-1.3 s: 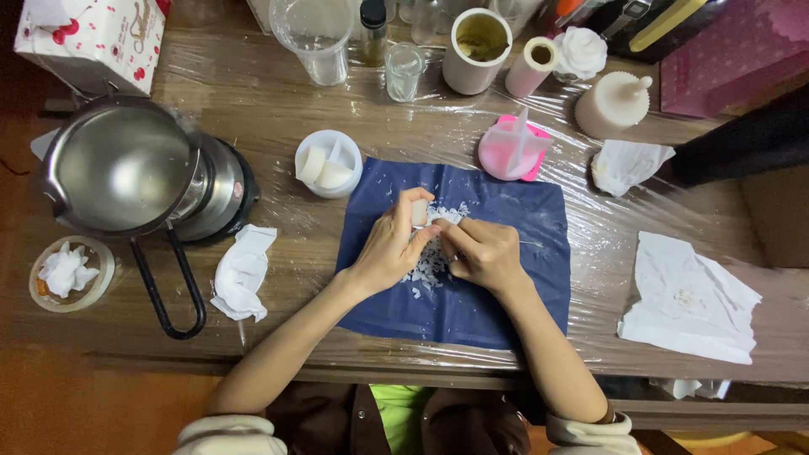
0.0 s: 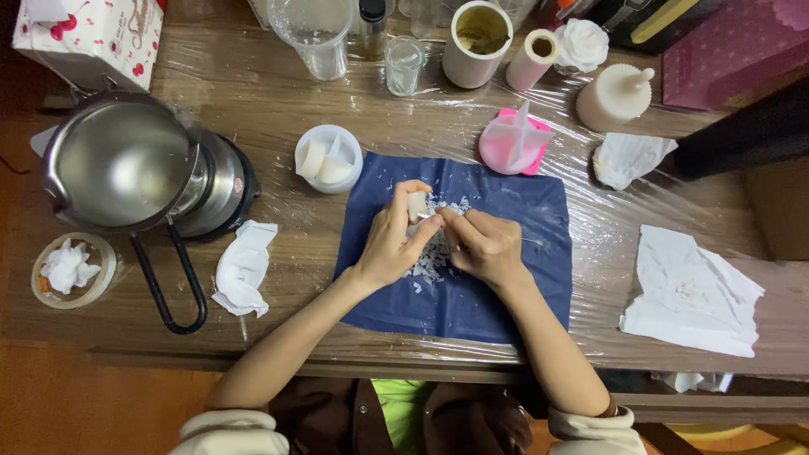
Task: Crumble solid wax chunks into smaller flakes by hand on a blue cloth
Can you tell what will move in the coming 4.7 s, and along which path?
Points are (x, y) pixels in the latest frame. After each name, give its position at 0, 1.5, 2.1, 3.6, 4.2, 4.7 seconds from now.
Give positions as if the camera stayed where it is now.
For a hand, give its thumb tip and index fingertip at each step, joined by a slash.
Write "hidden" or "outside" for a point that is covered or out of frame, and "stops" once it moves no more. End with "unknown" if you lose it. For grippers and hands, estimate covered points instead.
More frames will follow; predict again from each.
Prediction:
left hand: (436, 217)/(428, 196) (440, 214)/(438, 207) (438, 210)/(433, 212) (430, 214)/(440, 210) (425, 205)/(436, 214) (419, 208)/(432, 191)
right hand: (454, 221)/(441, 217) (456, 221)/(441, 223) (458, 218)/(442, 220) (457, 217)/(460, 219) stops

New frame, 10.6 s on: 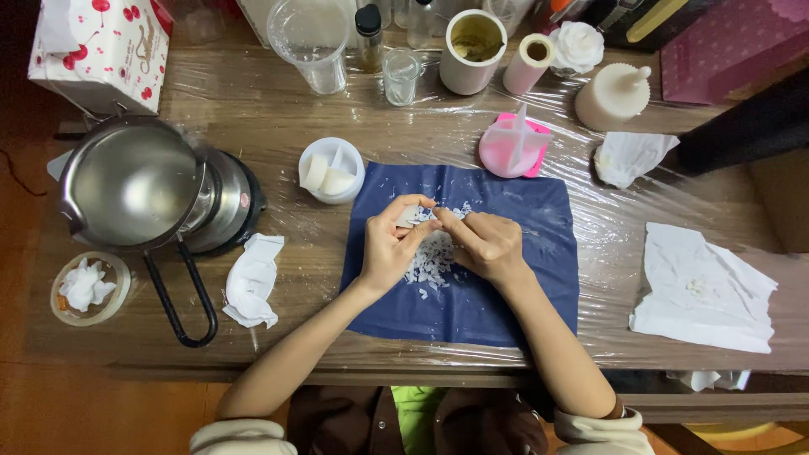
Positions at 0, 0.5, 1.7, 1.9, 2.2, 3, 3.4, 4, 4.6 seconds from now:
right hand: (462, 229)/(441, 217) (460, 228)/(439, 215) (460, 227)/(441, 217) (461, 226)/(440, 217) (462, 227)/(441, 216) (461, 224)/(440, 213) (463, 221)/(439, 211) (462, 221)/(438, 209) (472, 210)/(453, 202)

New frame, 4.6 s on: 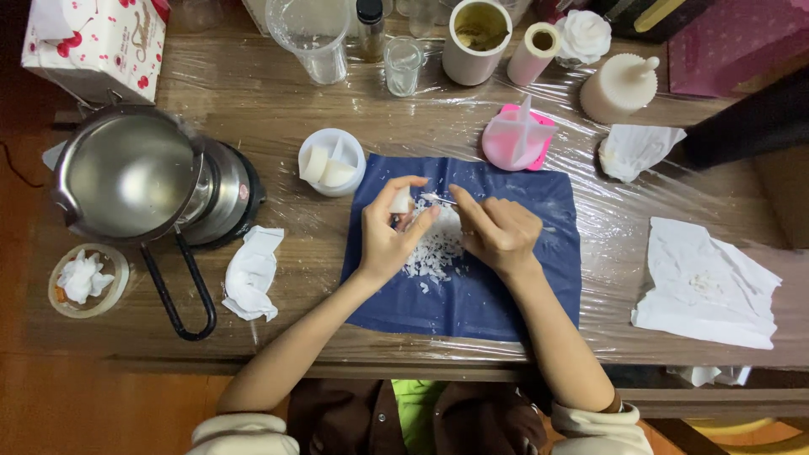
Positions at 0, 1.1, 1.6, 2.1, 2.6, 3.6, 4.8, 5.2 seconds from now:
white wax chunk: (399, 201) (414, 201) (421, 211) stops
thin metal carving tool: (441, 200) (435, 216) (431, 223) (429, 214) (428, 221) stops
left hand: (438, 205)/(427, 188) (437, 224)/(434, 187) (446, 221)/(437, 199) (441, 213)/(431, 201) (446, 217)/(445, 184) (443, 218)/(440, 200) (444, 223)/(442, 194) (443, 225)/(443, 199)
right hand: (473, 202)/(453, 194) (454, 217)/(448, 211) (448, 223)/(442, 220) (451, 218)/(444, 215) (446, 222)/(437, 218) stops

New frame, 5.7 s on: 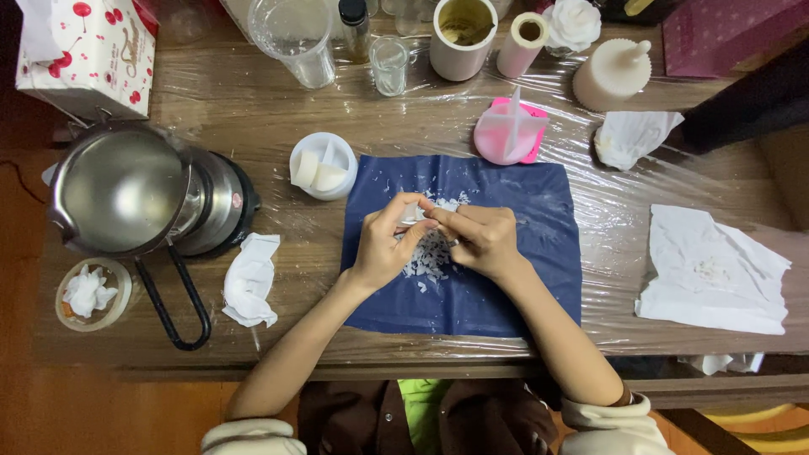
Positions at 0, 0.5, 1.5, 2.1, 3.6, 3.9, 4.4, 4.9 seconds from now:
white wax chunk: (410, 215) (407, 214) (399, 217) (386, 208) (412, 203) (412, 206) (414, 210) (408, 202)
thin metal carving tool: (421, 222) (421, 216) (418, 213) (430, 209) (429, 215) stops
left hand: (433, 219)/(430, 207) (431, 217)/(424, 210) (429, 208)/(421, 212) (417, 196)/(411, 195) (439, 216)/(430, 179) (438, 215)/(431, 186) (439, 216)/(436, 201) (432, 211)/(425, 183)
right hand: (438, 221)/(430, 221) (443, 218)/(433, 217) (440, 211)/(433, 213) (451, 205)/(445, 202) (448, 217)/(445, 214) stops

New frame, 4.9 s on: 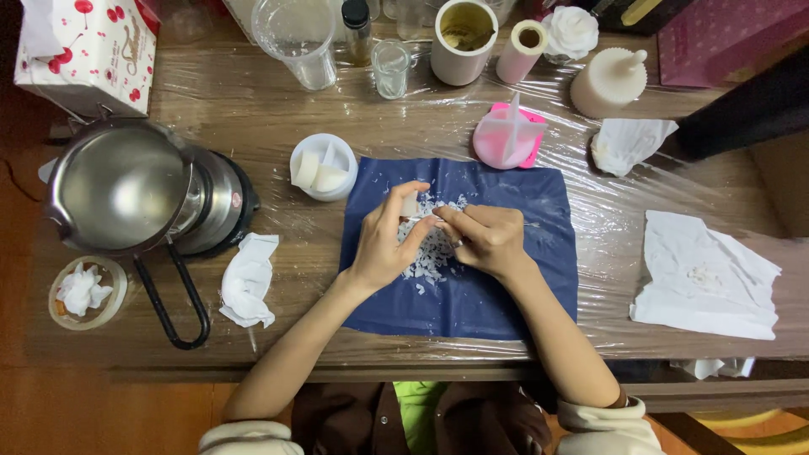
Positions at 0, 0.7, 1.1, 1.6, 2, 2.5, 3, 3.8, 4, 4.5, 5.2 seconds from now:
thin metal carving tool: (426, 219) (426, 221) (430, 221) (431, 221) (430, 223) (431, 224) (429, 223) (425, 217) (436, 210) (432, 223) (441, 204)
left hand: (432, 213)/(425, 186) (434, 219)/(431, 197) (433, 219)/(432, 205) (436, 217)/(434, 192) (436, 221)/(435, 194) (438, 221)/(437, 201) (436, 220)/(433, 207) (435, 214)/(422, 223) (436, 213)/(418, 225) (421, 204)/(418, 211) (439, 223)/(445, 195)

